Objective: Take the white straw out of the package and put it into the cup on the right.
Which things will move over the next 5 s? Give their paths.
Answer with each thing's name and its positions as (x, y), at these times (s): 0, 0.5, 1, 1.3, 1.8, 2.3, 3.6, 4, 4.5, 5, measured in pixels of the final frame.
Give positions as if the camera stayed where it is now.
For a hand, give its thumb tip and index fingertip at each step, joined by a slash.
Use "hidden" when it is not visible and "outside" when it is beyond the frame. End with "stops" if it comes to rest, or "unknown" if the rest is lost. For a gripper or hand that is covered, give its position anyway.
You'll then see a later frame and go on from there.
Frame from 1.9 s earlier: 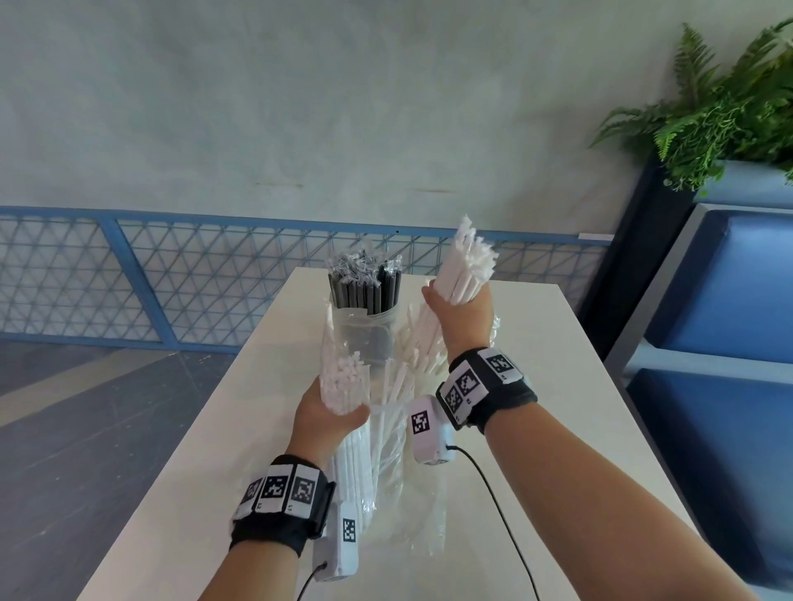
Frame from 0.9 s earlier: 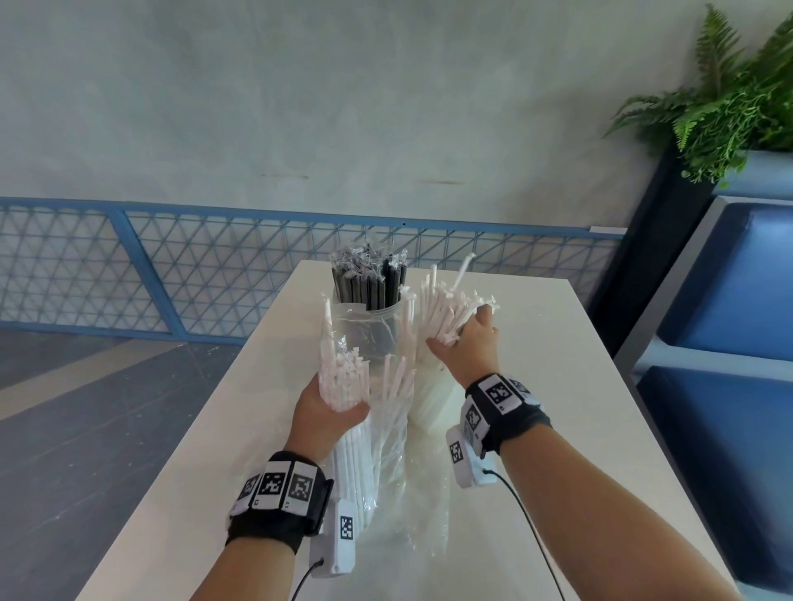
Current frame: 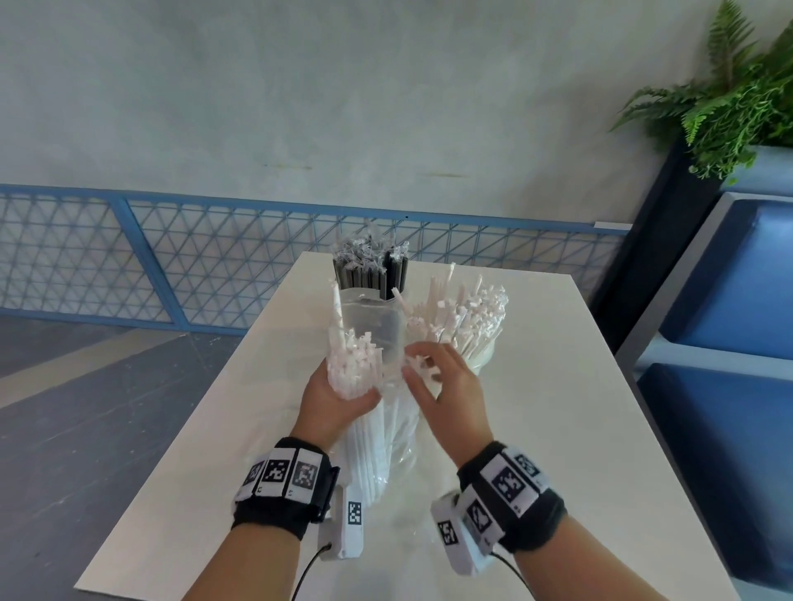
bundle of white wrapped straws: hidden hidden hidden hidden (385, 414) (415, 367) (494, 240) (529, 199) (514, 219) (469, 262)
clear plastic straw package: (372, 403) (368, 415) (362, 424) (365, 424) (367, 429) (370, 422) (379, 420) (371, 412) (377, 404) (375, 397)
left hand: (382, 393)/(364, 360) (384, 420)/(378, 379) (371, 436)/(374, 387) (377, 431)/(380, 390) (377, 415)/(373, 388) (382, 410)/(380, 396) (379, 407)/(367, 402) (367, 398)/(358, 399) (377, 397)/(370, 388) (378, 392)/(373, 375)
right hand: (405, 365)/(404, 349) (366, 405)/(378, 370) (352, 408)/(364, 351) (354, 406)/(360, 361) (365, 385)/(371, 369) (389, 319)/(412, 325) (445, 234)/(462, 242) (477, 202)/(492, 201) (468, 223)/(483, 223) (439, 270)/(458, 260)

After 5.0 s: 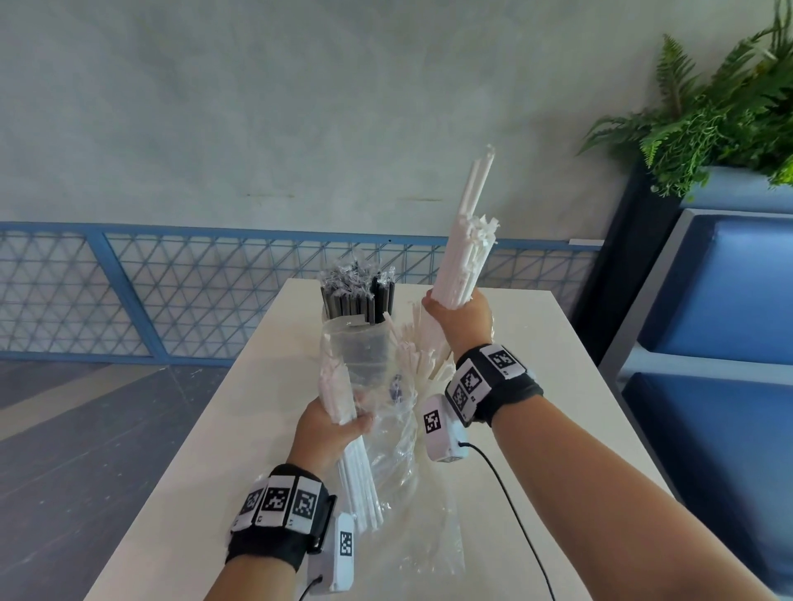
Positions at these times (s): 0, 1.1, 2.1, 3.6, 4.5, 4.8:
bundle of white wrapped straws: (348, 442) (351, 440) (364, 428) (405, 380) (499, 287) (469, 326)
clear plastic straw package: (369, 424) (371, 421) (384, 409) (389, 426) (372, 399) (380, 400)
left hand: (372, 418)/(366, 401) (371, 421)/(366, 402) (388, 409)/(382, 396) (408, 447)/(403, 411) (365, 399)/(365, 401) (371, 398)/(372, 400)
right hand: (426, 294)/(444, 284) (416, 349)/(457, 302) (444, 309)/(467, 283) (385, 358)/(385, 378) (468, 262)/(475, 283) (446, 300)/(456, 319)

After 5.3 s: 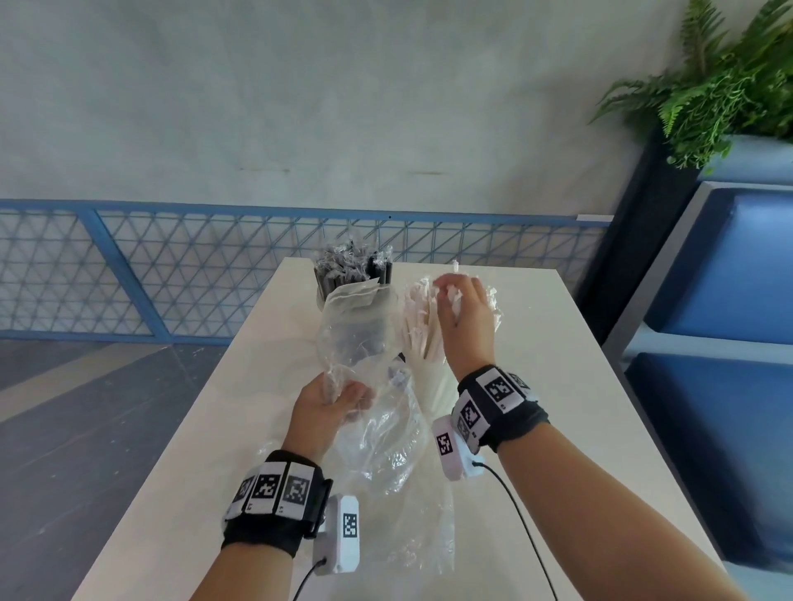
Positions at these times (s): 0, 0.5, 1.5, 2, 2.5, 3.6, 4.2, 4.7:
clear plastic straw package: (370, 387) (352, 371) (337, 485) (330, 503) (340, 502) (353, 476) stops
empty clear plastic bag: (409, 527) (409, 527) (409, 527) (402, 531) (409, 528) (435, 493) stops
clear cup of white straws: (439, 354) (439, 354) (439, 354) (439, 354) (439, 354) (454, 350) (447, 366) (445, 366)
left hand: (359, 385)/(360, 388) (347, 375)/(353, 382) (279, 436)/(280, 456) (398, 499)/(375, 445) (382, 532)/(352, 469) (471, 350)/(444, 294) (463, 330)/(415, 261) (460, 377)/(431, 315)
right hand: (441, 295)/(439, 280) (448, 381)/(466, 359) (459, 446)/(480, 421) (390, 514)/(407, 445) (418, 551)/(441, 462) (438, 319)/(462, 283) (460, 290)/(486, 254) (429, 364)/(446, 307)

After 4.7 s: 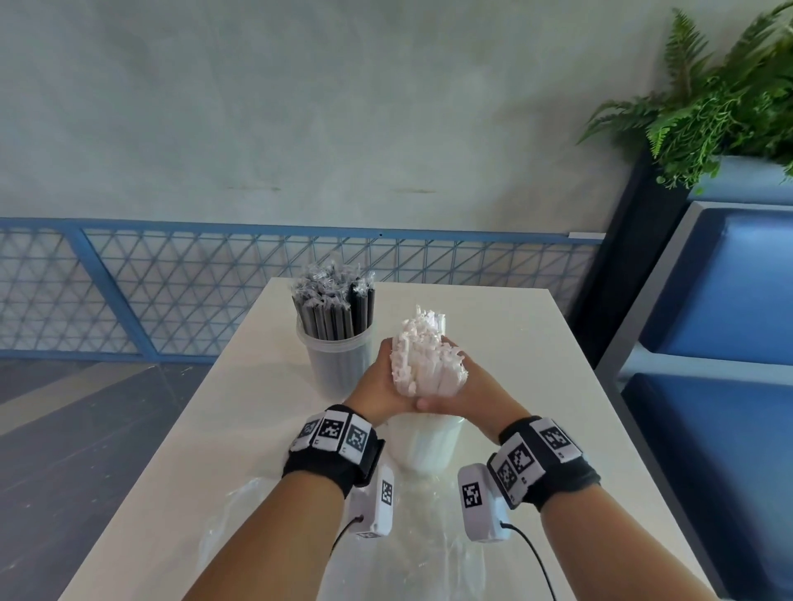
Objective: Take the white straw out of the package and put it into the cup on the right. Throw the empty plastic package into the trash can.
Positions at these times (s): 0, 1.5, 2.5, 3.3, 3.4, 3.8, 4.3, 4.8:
clear plastic straw package: (322, 539) (322, 539) (322, 539) (304, 570) (312, 573) (331, 445) (782, 518) outside
empty clear plastic bag: (419, 551) (419, 551) (419, 551) outside outside (359, 525) (684, 516) outside
clear cup of white straws: (426, 403) (432, 406) (417, 383) (431, 382) stops
left hand: (442, 415)/(414, 345) (438, 374)/(424, 330) (412, 390)/(394, 357) (328, 515)/(335, 517) (330, 513)/(324, 476) (324, 447)/(274, 415) (575, 522)/(578, 407) outside
right hand: (408, 403)/(429, 337) (444, 366)/(455, 337) (407, 393)/(461, 349) (352, 525)/(352, 519) (354, 506)/(353, 513) (413, 439)/(416, 448) (654, 523)/(711, 447) outside

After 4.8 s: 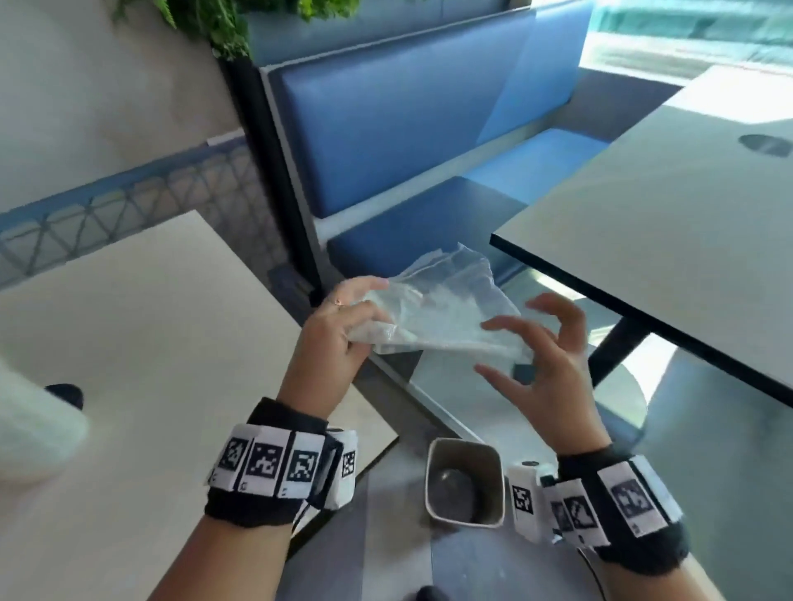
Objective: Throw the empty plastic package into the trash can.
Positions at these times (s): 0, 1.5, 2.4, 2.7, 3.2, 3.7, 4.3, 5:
clear plastic straw package: (434, 310) (482, 466) hidden hidden hidden hidden hidden hidden
empty clear plastic bag: (440, 316) (473, 482) hidden hidden hidden hidden hidden hidden
clear cup of white straws: (31, 424) (31, 424) (31, 424) (31, 424) (31, 424) outside outside outside
left hand: (379, 333)/(389, 332) (454, 483)/(460, 474) (462, 446)/(482, 405) (244, 363)/(186, 330) outside outside outside outside
right hand: (469, 366)/(480, 323) (486, 500)/(482, 495) (462, 469)/(464, 433) (299, 360)/(305, 322) outside/(16, 346) outside outside outside

